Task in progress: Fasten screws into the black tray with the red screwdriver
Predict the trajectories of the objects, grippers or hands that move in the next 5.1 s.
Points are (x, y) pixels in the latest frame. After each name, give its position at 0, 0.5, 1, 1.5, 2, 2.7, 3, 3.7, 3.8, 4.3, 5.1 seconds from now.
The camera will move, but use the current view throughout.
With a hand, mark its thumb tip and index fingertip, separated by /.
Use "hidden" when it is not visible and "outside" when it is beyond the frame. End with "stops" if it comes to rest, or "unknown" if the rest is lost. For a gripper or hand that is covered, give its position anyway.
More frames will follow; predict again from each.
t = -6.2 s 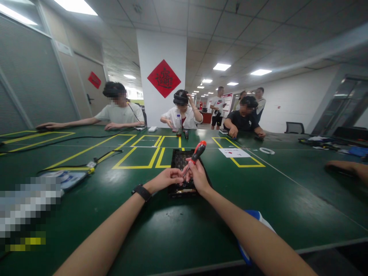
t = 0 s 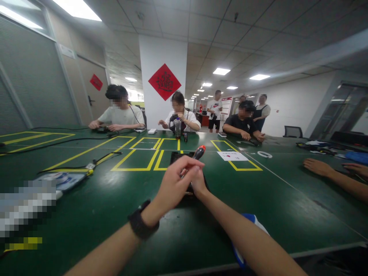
red and black screwdriver: (197, 156) (194, 158) (193, 158) (195, 159) (193, 158) stops
left hand: (197, 172)/(201, 170) (176, 174)/(178, 179) (181, 183)/(179, 186) (181, 183)/(178, 184) (181, 183)/(177, 184) (180, 182)/(180, 185) (181, 184)/(178, 184) (181, 183)/(179, 184) stops

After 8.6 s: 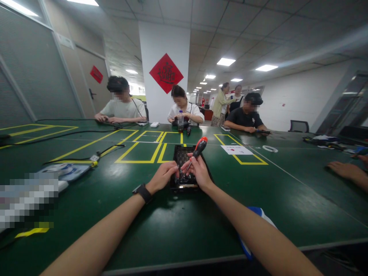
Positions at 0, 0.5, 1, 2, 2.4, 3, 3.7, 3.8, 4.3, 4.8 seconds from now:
red and black screwdriver: (198, 150) (198, 150) (198, 150) (199, 149) (200, 150) (200, 150) (203, 149) (208, 149) stops
left hand: (178, 167)/(179, 177) (179, 166)/(179, 182) (179, 166)/(179, 183) (187, 177)/(184, 176) (186, 175)/(184, 175) (186, 175)/(183, 175) (184, 171)/(187, 171) (183, 169)/(187, 169) (187, 164)/(187, 169) (189, 167)/(188, 172)
right hand: (194, 158)/(190, 156) (194, 158)/(190, 156) (194, 158)/(190, 156) (194, 158)/(190, 156) (194, 158)/(191, 155) (194, 158)/(190, 155) (198, 156)/(194, 153) (201, 155)/(199, 152) (205, 153)/(203, 155) (205, 153)/(203, 156)

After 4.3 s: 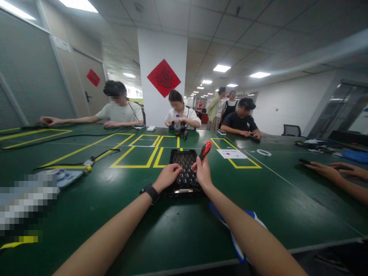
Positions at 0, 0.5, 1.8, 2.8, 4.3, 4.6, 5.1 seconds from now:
red and black screwdriver: (204, 152) (204, 153) (210, 157) (204, 152) stops
left hand: (182, 169)/(182, 174) (184, 172)/(183, 177) (185, 181)/(186, 175) (186, 179)/(185, 177) (185, 171)/(188, 183) stops

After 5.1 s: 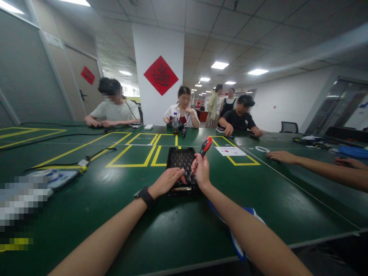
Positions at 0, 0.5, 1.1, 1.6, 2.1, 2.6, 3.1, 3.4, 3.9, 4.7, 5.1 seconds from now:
left hand: (184, 170)/(186, 183) (184, 171)/(187, 182) (187, 176)/(186, 182) (186, 185)/(186, 183) (187, 185)/(187, 182) (187, 182)/(188, 181) (194, 181)/(190, 179) (192, 184)/(189, 182) (190, 185)/(187, 183) (188, 184)/(188, 182) (192, 181)/(190, 179)

